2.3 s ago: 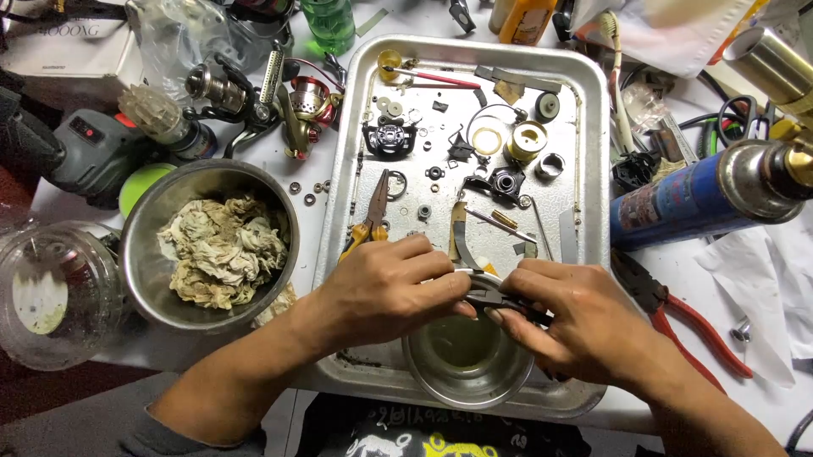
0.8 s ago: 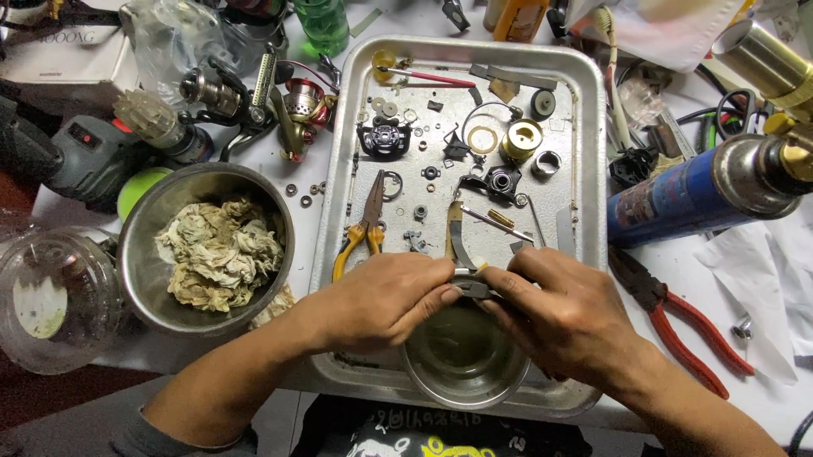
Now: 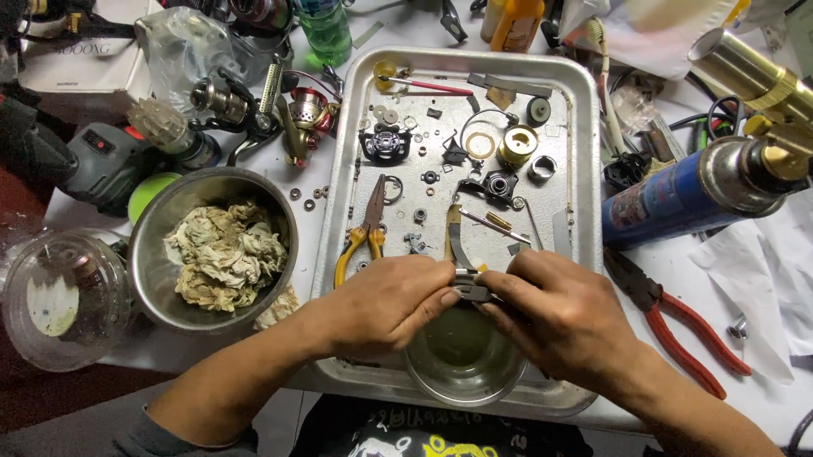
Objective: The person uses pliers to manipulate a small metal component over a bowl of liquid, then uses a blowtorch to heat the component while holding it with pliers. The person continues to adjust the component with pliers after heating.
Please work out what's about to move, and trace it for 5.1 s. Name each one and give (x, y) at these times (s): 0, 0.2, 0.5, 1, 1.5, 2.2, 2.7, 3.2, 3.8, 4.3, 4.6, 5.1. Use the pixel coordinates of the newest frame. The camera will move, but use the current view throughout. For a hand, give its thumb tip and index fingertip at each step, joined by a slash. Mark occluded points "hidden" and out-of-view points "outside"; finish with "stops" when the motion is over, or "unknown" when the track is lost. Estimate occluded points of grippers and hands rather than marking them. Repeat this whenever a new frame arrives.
left hand: (455, 300)/(435, 300) (455, 294)/(428, 307) (455, 295)/(433, 303) (451, 288)/(427, 310) (449, 295)/(433, 308) (446, 277)/(427, 315) (447, 305)/(433, 307) (455, 305)/(436, 297) (451, 286)/(441, 294) (449, 290)/(427, 296) stops
right hand: (485, 304)/(485, 279) (486, 294)/(479, 263) (481, 304)/(477, 278) (485, 291)/(475, 264) (479, 297)/(476, 273) (479, 286)/(471, 261) (474, 316)/(467, 309) (488, 304)/(479, 282) (485, 287)/(483, 259) (486, 291)/(479, 261) (482, 292)/(479, 264) (484, 294)/(484, 272)

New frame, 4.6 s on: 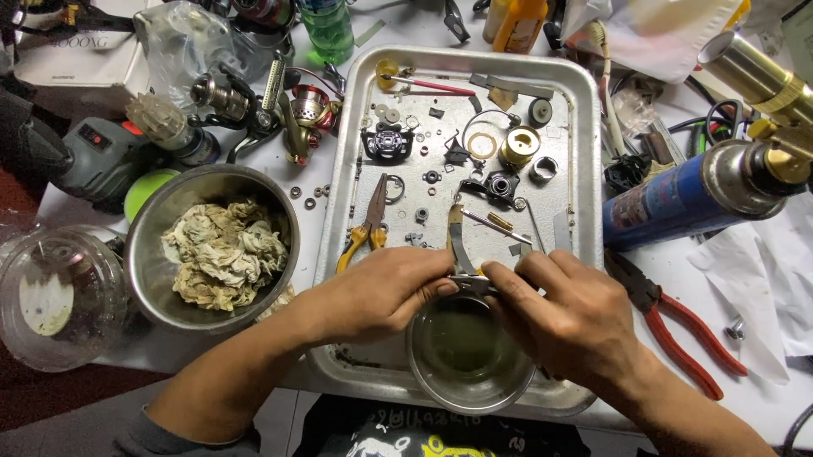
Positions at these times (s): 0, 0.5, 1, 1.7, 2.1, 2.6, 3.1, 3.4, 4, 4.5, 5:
left hand: (455, 291)/(433, 292) (457, 293)/(430, 294) (456, 296)/(434, 302) (454, 295)/(431, 300) (455, 292)/(429, 313) (455, 295)/(433, 300) (458, 299)/(436, 302) (454, 302)/(435, 304) (451, 284)/(430, 310) (453, 289)/(432, 305) (453, 300)/(430, 300)
right hand: (487, 292)/(484, 263) (489, 294)/(488, 271) (484, 304)/(478, 280) (486, 293)/(479, 266) (496, 289)/(481, 262) (485, 295)/(485, 272) (487, 308)/(479, 283) (485, 306)/(474, 278) (485, 285)/(475, 256) (482, 280)/(474, 252) (484, 306)/(473, 278)

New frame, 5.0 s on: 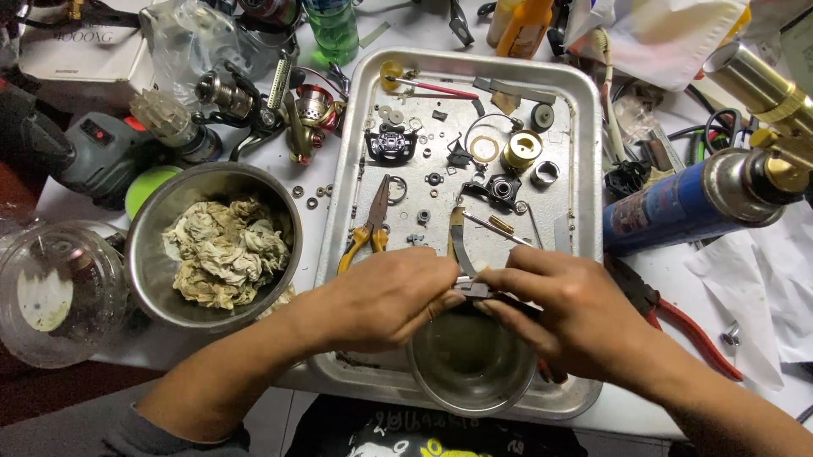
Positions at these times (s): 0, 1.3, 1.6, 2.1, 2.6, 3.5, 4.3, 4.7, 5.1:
left hand: (458, 302)/(433, 302) (460, 297)/(449, 310) (460, 302)/(452, 297) (466, 292)/(461, 277) (464, 298)/(470, 290) (464, 306)/(470, 297) (462, 301)/(471, 288) (466, 307)/(465, 296) (458, 296)/(468, 286)
right hand: (488, 308)/(477, 281) (486, 299)/(484, 273) (494, 306)/(483, 279) (505, 291)/(502, 260) (520, 296)/(515, 275) (533, 300)/(512, 275) (530, 297)/(510, 273) (528, 304)/(507, 269) (509, 301)/(506, 277)

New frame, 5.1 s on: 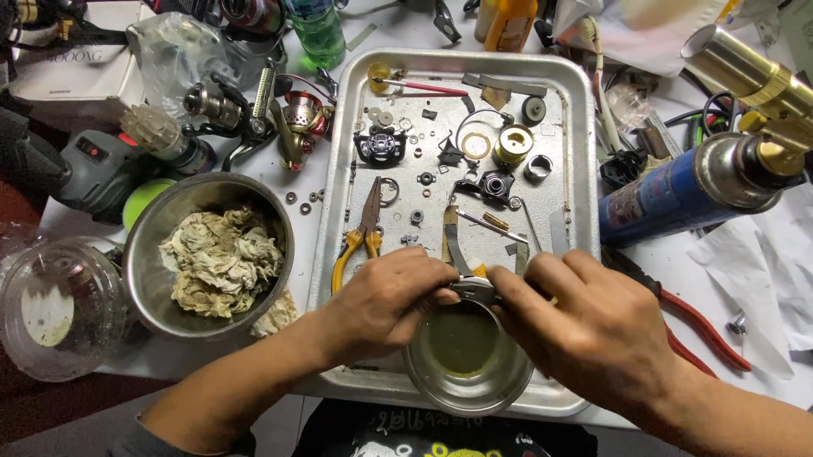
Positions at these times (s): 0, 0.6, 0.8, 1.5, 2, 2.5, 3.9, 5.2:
black-handled pliers: (484, 292) (484, 289) (484, 294) (483, 284) (479, 283) (481, 285) (471, 276) (498, 292)
left hand: (448, 296)/(458, 285) (451, 299)/(454, 294) (448, 299)/(454, 294) (442, 287)/(447, 284) (451, 290)/(447, 298) (450, 286)/(450, 284) (449, 276)/(437, 299) (458, 302)/(440, 300)
right hand: (497, 299)/(494, 274) (503, 295)/(489, 268) (491, 296)/(490, 276) (484, 299)/(481, 271) (495, 290)/(486, 257) (488, 289)/(487, 266) (489, 277)/(476, 248) (484, 307)/(484, 308)

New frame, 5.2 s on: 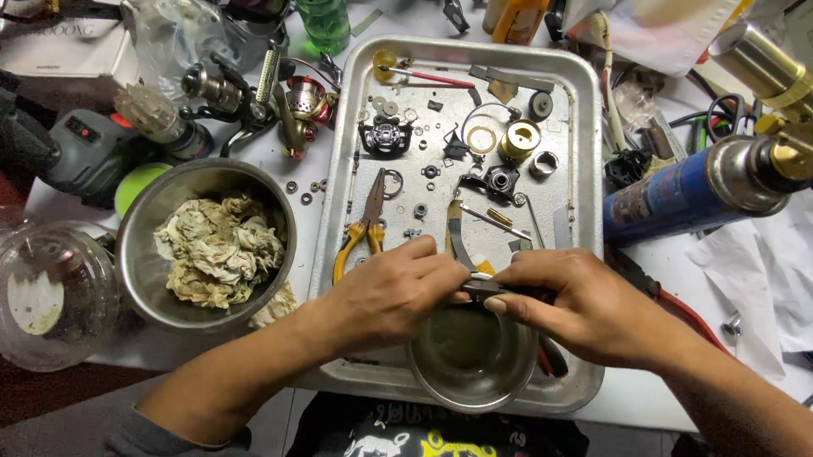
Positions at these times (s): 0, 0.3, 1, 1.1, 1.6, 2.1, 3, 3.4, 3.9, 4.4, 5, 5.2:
black-handled pliers: (508, 291) (524, 275) (554, 264) (554, 262) (601, 281) (646, 286) (651, 293) stops
small metal ring component: hidden (463, 266) (455, 276) (458, 276) (460, 256) (467, 260) (468, 263) (463, 268) (461, 271) (436, 260) (425, 261) (425, 260)
left hand: (465, 300)/(446, 297) (455, 267)/(468, 273) (452, 279)/(493, 296) (457, 281)/(498, 292) (455, 262)/(465, 255) (460, 263)/(471, 255) (463, 261)/(462, 255) (460, 274)/(455, 225) (458, 274)/(451, 221) (432, 267)/(432, 215) (427, 265)/(420, 218) (425, 265)/(420, 217)
right hand: (492, 305)/(490, 306) (514, 286)/(504, 263) (533, 274)/(517, 252) (534, 273)/(520, 250) (588, 289)/(602, 268) (645, 297)/(665, 283) (465, 271)/(465, 258) (472, 275)/(468, 263) (465, 276)/(464, 264) (461, 318)/(466, 256) (468, 342)/(476, 243) (474, 346)/(485, 227)

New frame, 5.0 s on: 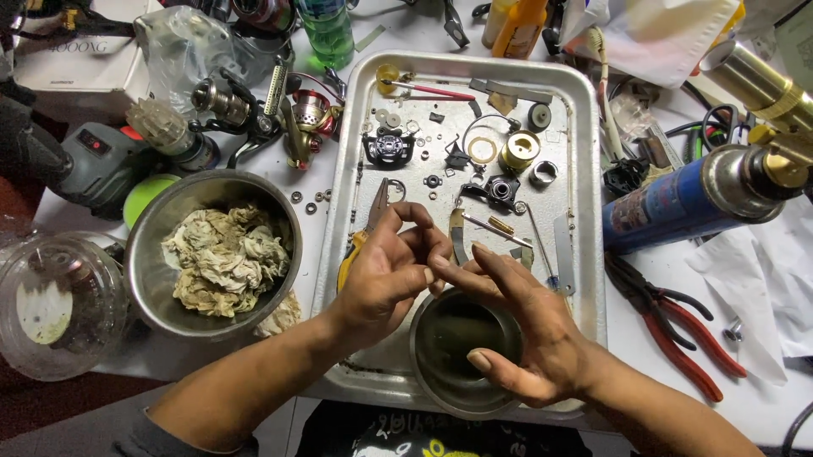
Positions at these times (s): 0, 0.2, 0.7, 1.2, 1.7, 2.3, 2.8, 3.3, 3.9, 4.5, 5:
small metal ring component: (432, 272) (432, 271) (428, 266) (429, 265) (457, 262) (471, 268) (456, 266) (370, 208) (346, 213) (325, 196) (428, 162)
yellow-handled needle-nose pliers: (372, 225) (372, 225) (372, 225) (372, 225) (372, 225) (372, 225) (372, 225) (372, 225) (343, 258) (439, 259) (485, 279)
left hand: (433, 276)/(426, 229) (431, 276)/(426, 229) (425, 270)/(418, 221) (425, 268)/(415, 219) (450, 265)/(430, 221) (450, 268)/(443, 223) (455, 265)/(471, 255) (356, 213)/(360, 194) (331, 222)/(344, 200) (322, 212)/(329, 186) (417, 179)/(435, 153)
right hand: (475, 351)/(482, 255) (482, 355)/(491, 239) (489, 365)/(493, 235) (493, 367)/(497, 229) (482, 284)/(486, 240) (474, 267)/(475, 256) (466, 266)/(459, 263) (405, 256)/(425, 245) (363, 264)/(394, 264) (475, 283)/(454, 257) (511, 323)/(487, 281)

